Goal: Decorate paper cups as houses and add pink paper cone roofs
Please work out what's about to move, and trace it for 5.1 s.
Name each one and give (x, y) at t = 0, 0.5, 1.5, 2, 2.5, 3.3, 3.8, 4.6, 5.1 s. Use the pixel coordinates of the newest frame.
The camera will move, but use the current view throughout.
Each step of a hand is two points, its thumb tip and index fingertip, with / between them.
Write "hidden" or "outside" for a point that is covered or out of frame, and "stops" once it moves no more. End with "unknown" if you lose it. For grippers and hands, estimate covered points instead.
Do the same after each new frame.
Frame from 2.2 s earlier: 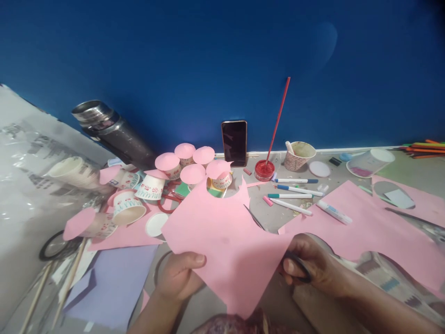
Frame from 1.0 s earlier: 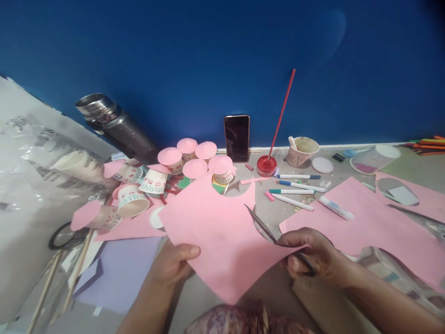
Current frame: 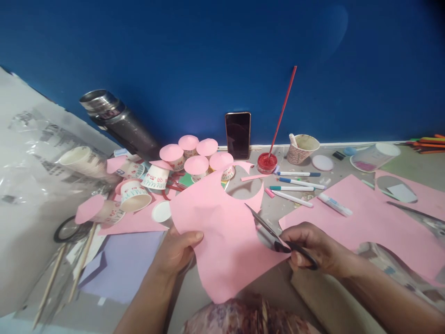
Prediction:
pink paper sheet with round cutouts: (222, 235) (222, 236) (219, 241) (218, 243) (217, 245) (217, 254) (217, 259) (217, 264) (217, 267)
black-handled scissors: (280, 240) (279, 241) (279, 246) (279, 250) (279, 251) (281, 256) (282, 259) stops
left hand: (205, 232)/(207, 204) (202, 232)/(204, 204) (201, 237)/(203, 215) (200, 242)/(203, 221) (201, 244)/(203, 216) (200, 248)/(201, 224) (201, 252)/(203, 224) (202, 253)/(205, 229) (203, 255)/(207, 230)
right hand: (284, 262)/(292, 265) (286, 265)/(291, 268) (287, 270)/(291, 275) (288, 274)/(290, 279) (287, 276)/(289, 279) (291, 285)/(294, 284) (294, 294)/(295, 287) (292, 297)/(300, 290) (295, 296)/(300, 289)

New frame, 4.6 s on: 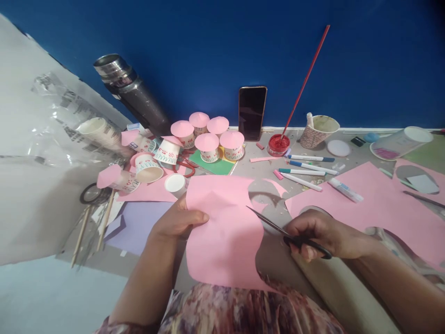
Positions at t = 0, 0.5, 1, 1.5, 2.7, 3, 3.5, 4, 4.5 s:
pink paper sheet with round cutouts: (224, 229) (224, 232) (221, 233) (221, 230) (224, 222) (225, 220) (226, 221) (229, 221) (231, 221)
left hand: (211, 219)/(213, 200) (211, 220)/(215, 201) (208, 219)/(211, 202) (208, 217)/(218, 198) (218, 211)/(228, 194) (224, 205)/(225, 197) (222, 206)/(219, 200) (225, 209)/(218, 206) (226, 214)/(221, 209)
right hand: (293, 260)/(299, 259) (296, 260)/(299, 258) (297, 264)/(299, 261) (298, 263)/(300, 262) (299, 263)/(298, 259) (300, 263)/(299, 258) (303, 267)/(299, 262) (302, 264)/(300, 261) (301, 271)/(302, 266)

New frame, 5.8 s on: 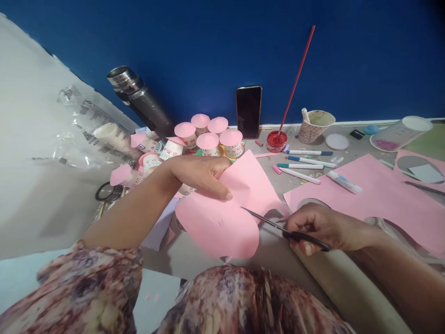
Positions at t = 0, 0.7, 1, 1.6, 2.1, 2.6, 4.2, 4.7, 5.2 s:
pink paper sheet with round cutouts: (234, 209) (237, 207) (237, 209) (238, 210) (238, 209) (242, 185) hidden hidden (236, 189)
black-handled scissors: (284, 230) (284, 228) (284, 231) (284, 231) (283, 230) (283, 210) (281, 208) (281, 210) (281, 212)
left hand: (226, 202)/(219, 200) (232, 203)/(220, 196) (232, 203)/(227, 204) (238, 206)/(228, 189) (239, 200)/(240, 191) (229, 226)/(235, 235) unknown
right hand: (293, 256)/(302, 256) (294, 255)/(300, 255) (295, 258)/(304, 257) (295, 258)/(302, 258) (293, 254)/(301, 256) (293, 224)/(292, 235) (284, 216)/(284, 233) (286, 223)/(287, 235) (284, 227)/(290, 236)

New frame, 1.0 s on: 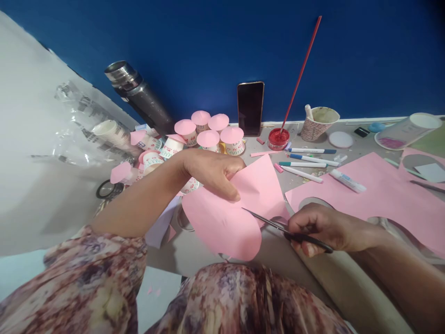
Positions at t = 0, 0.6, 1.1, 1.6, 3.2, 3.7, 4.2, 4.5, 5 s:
pink paper sheet with round cutouts: (237, 209) (239, 210) (239, 209) (242, 184) hidden hidden (236, 188) (235, 189) (232, 191)
black-handled scissors: (285, 231) (285, 231) (284, 230) (284, 210) (282, 208) (282, 209) (282, 212) stops
left hand: (233, 203)/(227, 204) (239, 205)/(228, 189) (239, 200)/(240, 190) (229, 226)/(235, 235) unknown
right hand: (297, 259)/(305, 257) (296, 259)/(303, 258) (294, 255)/(302, 256) (295, 224)/(293, 235) (285, 216)/(285, 232) (288, 223)/(288, 235) (286, 227)/(291, 235) (285, 230)/(291, 237) (285, 235)/(293, 239)

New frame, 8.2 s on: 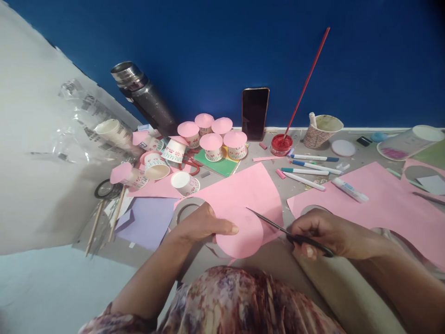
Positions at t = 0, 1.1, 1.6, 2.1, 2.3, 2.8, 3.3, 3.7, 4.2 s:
pink paper sheet with round cutouts: hidden hidden (249, 216) (252, 206) (253, 204) (254, 207) stops
black-handled scissors: (287, 234) (287, 235) (288, 236) (287, 223) (285, 218) stops
right hand: (295, 254)/(302, 262) (293, 256)/(311, 262) (294, 258)/(310, 263) (292, 245)/(301, 248) (292, 234)/(295, 241) (295, 234)/(294, 243) (294, 234)/(297, 244) (295, 235)/(295, 245) (292, 233)/(292, 243)

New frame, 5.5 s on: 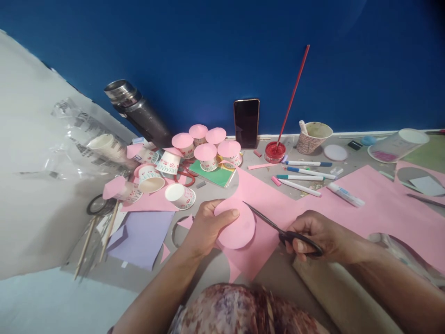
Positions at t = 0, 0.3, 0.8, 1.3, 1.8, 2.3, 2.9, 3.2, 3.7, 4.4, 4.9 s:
pink paper sheet with round cutouts: (248, 222) (247, 222) (247, 226) (247, 228) (247, 232) (245, 234) (243, 235) (242, 237) (241, 242) (240, 246) (240, 250)
black-handled scissors: (280, 232) (279, 232) (279, 231) (280, 231) (280, 233) (279, 233) (280, 234) (281, 236) (281, 239) (282, 243) (282, 246)
left hand: (241, 212)/(238, 218) (240, 209)/(235, 216) (241, 211)/(229, 221) (246, 215)/(244, 217) (248, 219)/(244, 222) (247, 219)/(244, 223) (246, 223)/(241, 228) (246, 223)/(238, 229) (247, 230)/(235, 238) (246, 236)/(230, 241) (246, 243)/(228, 242)
right hand: (289, 245)/(295, 259) (288, 242)/(291, 258) (281, 244)/(289, 258) (285, 252)/(290, 255) (283, 256)/(292, 257) (280, 252)/(294, 256) (281, 257)/(295, 259) (283, 257)/(296, 260) (283, 258)/(297, 264) (285, 264)/(301, 269) (286, 267)/(304, 273)

